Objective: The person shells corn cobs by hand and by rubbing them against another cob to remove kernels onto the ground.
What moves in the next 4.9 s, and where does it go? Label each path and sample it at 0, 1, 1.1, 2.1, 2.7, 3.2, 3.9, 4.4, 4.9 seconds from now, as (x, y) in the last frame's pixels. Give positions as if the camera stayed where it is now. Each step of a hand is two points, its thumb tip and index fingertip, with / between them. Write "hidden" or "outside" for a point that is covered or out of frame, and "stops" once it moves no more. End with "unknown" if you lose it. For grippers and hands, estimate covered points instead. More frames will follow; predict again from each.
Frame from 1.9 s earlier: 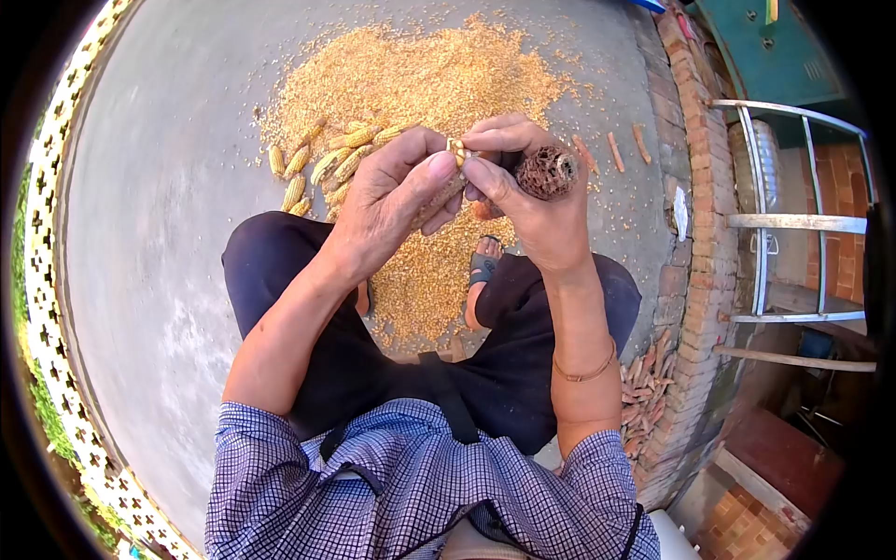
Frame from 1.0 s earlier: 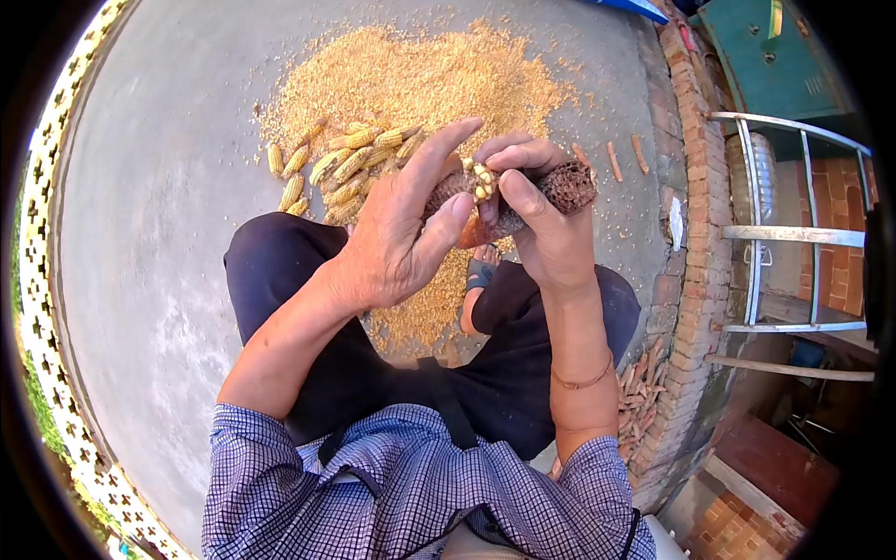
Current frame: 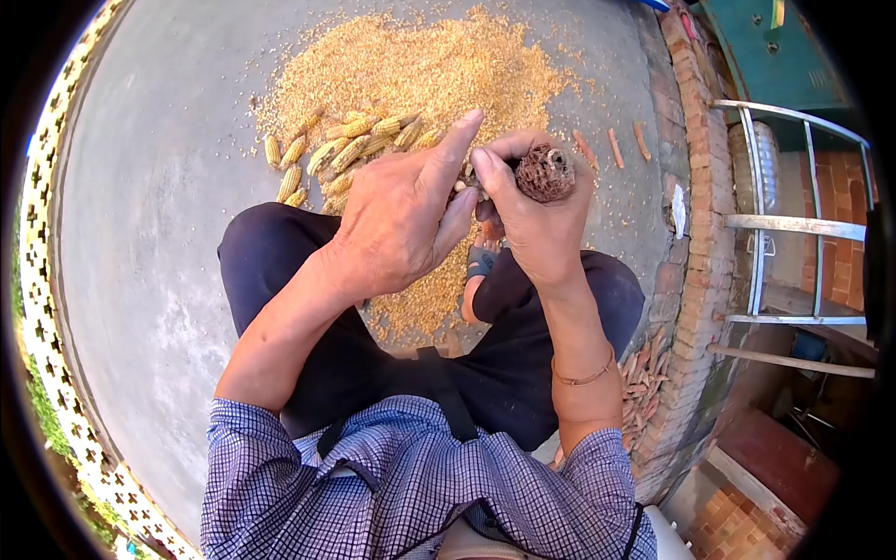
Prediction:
dark reddish bare cob: (539, 176) (535, 193) (536, 191) (550, 183) (713, 262) (680, 227) (587, 151) (495, 190) (489, 192)
pale, nearly shelled corn cob: (466, 182) (467, 178) (470, 170) (462, 182) (693, 221) hidden hidden hidden hidden
left hand: (453, 192)/(478, 112) (470, 185)/(464, 106) (469, 169)/(476, 115) (455, 144)/(482, 131) (409, 126)/(442, 112) (429, 134)/(463, 104) (295, 130)/(297, 118) (331, 208)/(326, 199) (338, 215)/(332, 205)
right hand: (476, 157)/(480, 158) (505, 142)/(494, 143) (507, 148)/(494, 144) (490, 171)/(490, 137) (718, 221)/(721, 212) (642, 442)/(649, 446) (542, 143)/(561, 103) (502, 194)/(477, 141) (493, 192)/(475, 146)

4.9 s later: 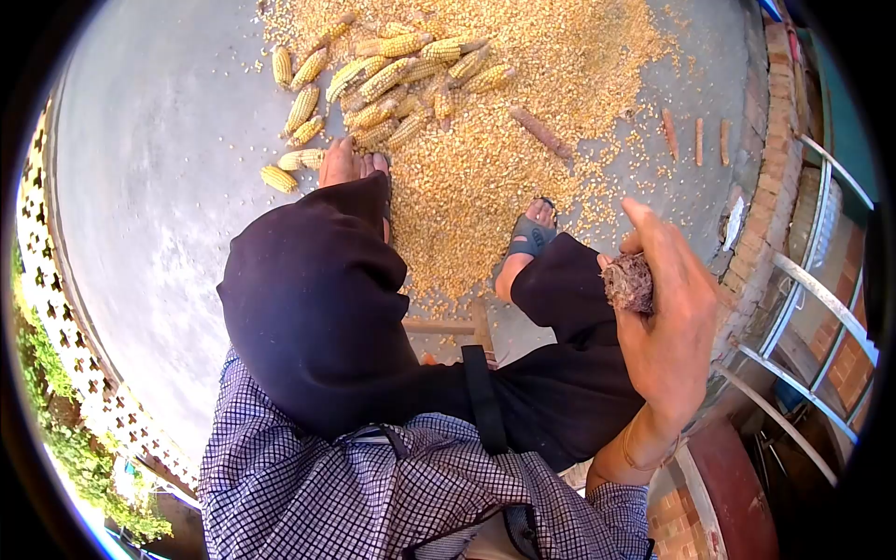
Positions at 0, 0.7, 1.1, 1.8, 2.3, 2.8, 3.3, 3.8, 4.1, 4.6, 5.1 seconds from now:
dark reddish bare cob: (629, 283) (616, 278) (615, 270) (834, 356) (790, 396) (772, 362) (762, 350) (766, 408) (768, 420) (743, 320) (732, 333)
plump yellow corn ear: (372, 134) (372, 134) (372, 137) hidden (728, 346) (653, 309) (611, 288) (619, 306) (676, 386) (625, 314) (657, 298)

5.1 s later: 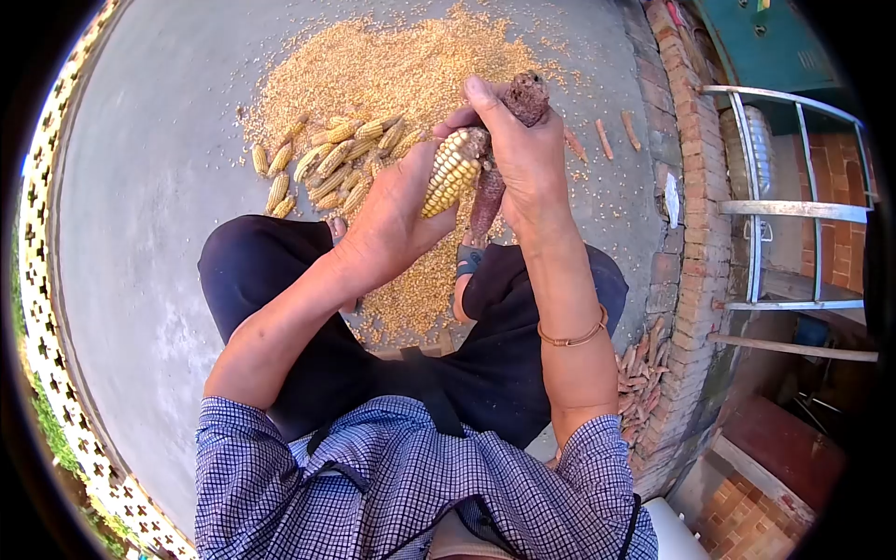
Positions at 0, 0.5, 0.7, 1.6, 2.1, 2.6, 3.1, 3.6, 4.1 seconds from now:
dark reddish bare cob: (500, 154) (497, 115) (489, 155) (464, 144) (530, 150) (490, 152) (540, 153) (527, 142) (503, 166)
plump yellow corn ear: (452, 171) (444, 167) (436, 158) (421, 157) (425, 163) (417, 188) (433, 174) (439, 185) (452, 183)
left hand: (455, 211)/(458, 145) (454, 203)/(451, 141) (455, 198)/(454, 149) (442, 205)/(449, 164) (407, 108)/(462, 138) (424, 121)/(462, 167) (420, 114)/(475, 157) (428, 120)/(473, 166) (444, 129)/(471, 163)
right hand: (470, 87)/(463, 95) (453, 93)/(455, 107) (452, 95)/(445, 97) (420, 116)/(434, 100) (545, 71)/(520, 71) (420, 143)/(442, 106) (568, 71)/(530, 70) (470, 117)/(456, 113) (489, 87)/(468, 95)

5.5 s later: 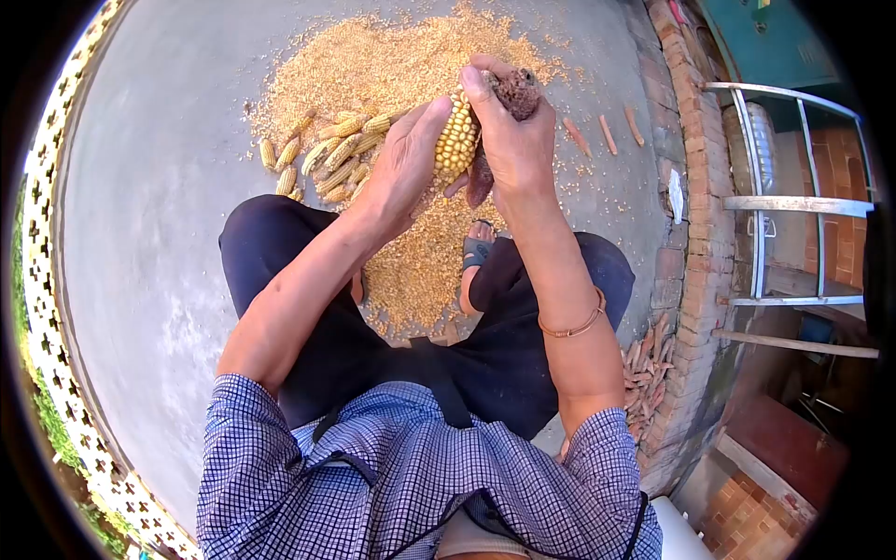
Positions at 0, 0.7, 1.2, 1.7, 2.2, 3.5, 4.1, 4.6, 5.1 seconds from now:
dark reddish bare cob: (504, 119) (517, 102) (515, 94) (495, 105) (497, 101) (515, 131) (521, 135) (507, 141) (504, 138)
plump yellow corn ear: (454, 140) (461, 127) (458, 123) (452, 107) (446, 89) (436, 126) (435, 135) (435, 147) (425, 147)
left hand: (441, 98)/(473, 122) (443, 99)/(483, 130) (438, 92)/(477, 117) (449, 106)/(457, 106) (438, 99)/(444, 127) (412, 90)/(460, 117) (405, 103)/(460, 135) (436, 113)/(459, 136) (409, 99)/(454, 140)
right hand: (464, 71)/(470, 73) (476, 66)/(474, 69) (474, 61)/(471, 73) (447, 73)/(458, 79) (459, 65)/(466, 85) (494, 72)/(478, 65) (488, 91)/(471, 64) (468, 99)/(455, 84) (466, 97)/(455, 82)

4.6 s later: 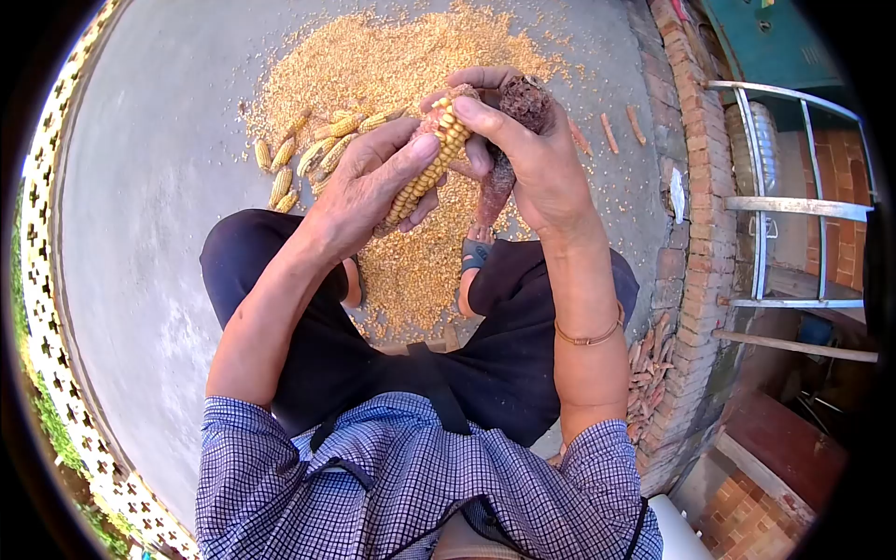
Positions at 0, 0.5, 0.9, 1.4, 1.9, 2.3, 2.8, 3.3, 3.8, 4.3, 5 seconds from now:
dark reddish bare cob: (507, 151) (504, 149) (491, 144) (490, 137) (484, 152) (483, 150) (496, 152) (499, 141) (490, 142) (496, 138) (519, 146)
plump yellow corn ear: (430, 158) (419, 159) (410, 173) (403, 169) (404, 167) (401, 173) (418, 161) (413, 165) (407, 174) (402, 177) (428, 147)
left hand: (429, 123)/(456, 145) (400, 107)/(450, 149) (407, 101)/(454, 143) (387, 103)/(429, 125) (384, 100)/(447, 123) (394, 112)/(446, 158) (408, 119)/(451, 113) (385, 112)/(434, 133) (397, 112)/(433, 146) (391, 105)/(440, 141) (379, 96)/(447, 120)
right hand: (465, 106)/(450, 88) (463, 105)/(451, 87) (436, 126)/(430, 104) (425, 136)/(425, 101) (457, 109)/(449, 82) (440, 112)/(442, 95) (464, 95)/(461, 82) (452, 105)/(457, 87) (431, 122)/(435, 99) (426, 131)/(434, 105) (502, 89)/(490, 69)

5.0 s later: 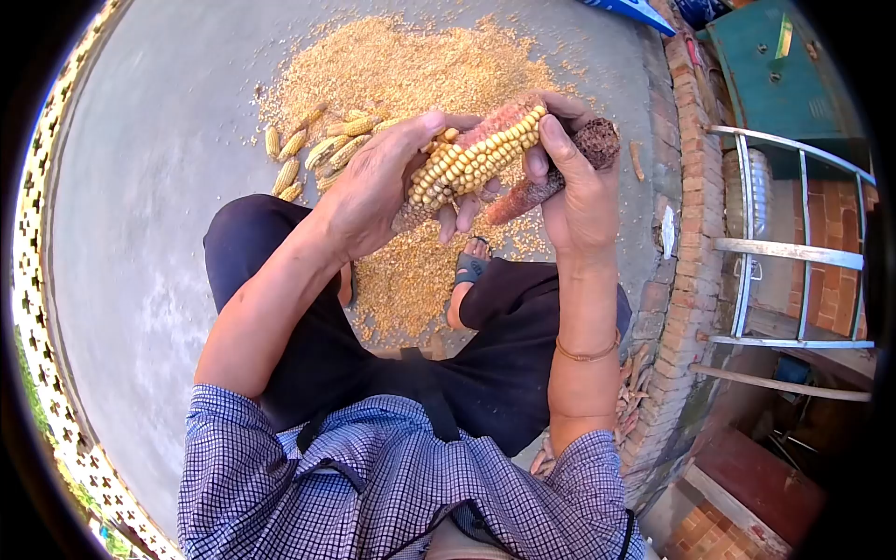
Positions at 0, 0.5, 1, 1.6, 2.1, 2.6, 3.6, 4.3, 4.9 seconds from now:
dark reddish bare cob: (553, 172) (547, 172) (527, 172) (528, 169) (528, 166) (525, 165) (519, 174) (515, 181) (527, 182)
plump yellow corn ear: (472, 160) (484, 146) (467, 156) (461, 170) (457, 169) (460, 165) (467, 156) (467, 152) (468, 164)
left hand: (439, 105)/(489, 138) (477, 193)/(475, 129) (475, 157)/(496, 145) (458, 138)/(477, 176) (439, 119)/(473, 170) (445, 127)/(471, 163) (456, 138)/(492, 149) (467, 144)/(487, 147) (440, 112)/(487, 151)
right hand: (548, 120)/(536, 99) (536, 122)/(532, 82) (507, 121)/(502, 94) (493, 123)/(495, 107) (491, 121)/(497, 108) (488, 117)/(497, 108) (515, 114)/(508, 93) (508, 117)/(502, 112) (527, 117)/(519, 112)

